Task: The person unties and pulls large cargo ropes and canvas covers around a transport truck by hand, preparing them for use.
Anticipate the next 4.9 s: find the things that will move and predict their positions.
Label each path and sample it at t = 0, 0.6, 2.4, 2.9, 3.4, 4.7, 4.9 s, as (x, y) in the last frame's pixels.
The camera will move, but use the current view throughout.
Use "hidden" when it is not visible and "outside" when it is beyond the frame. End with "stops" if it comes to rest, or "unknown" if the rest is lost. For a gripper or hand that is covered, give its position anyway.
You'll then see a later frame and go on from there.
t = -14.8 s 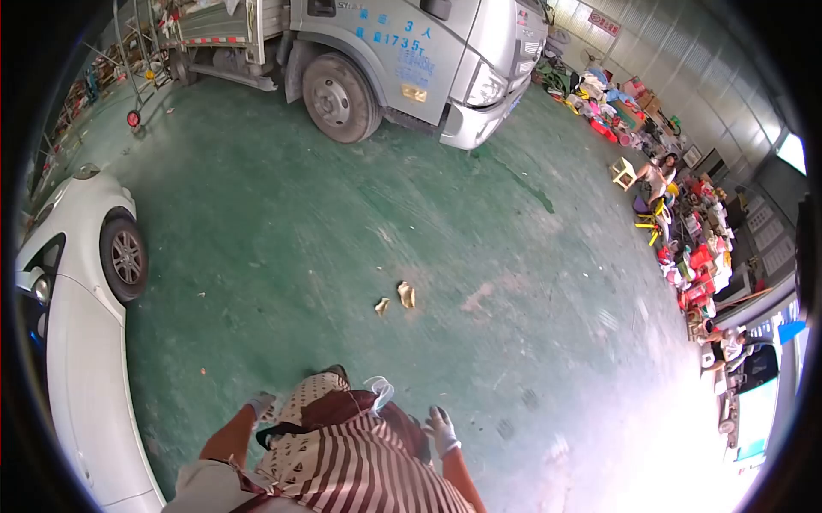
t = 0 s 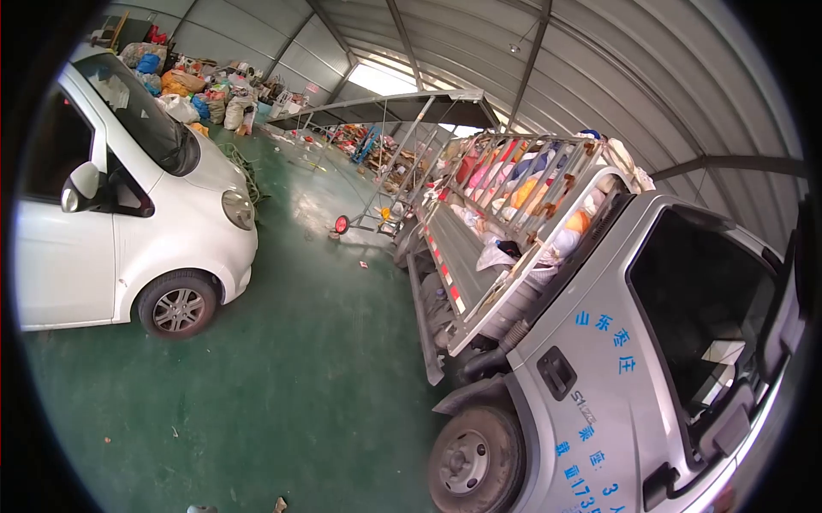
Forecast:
white cargo rope: hidden hidden (427, 184) (422, 171) (417, 160) (385, 136) (384, 135)

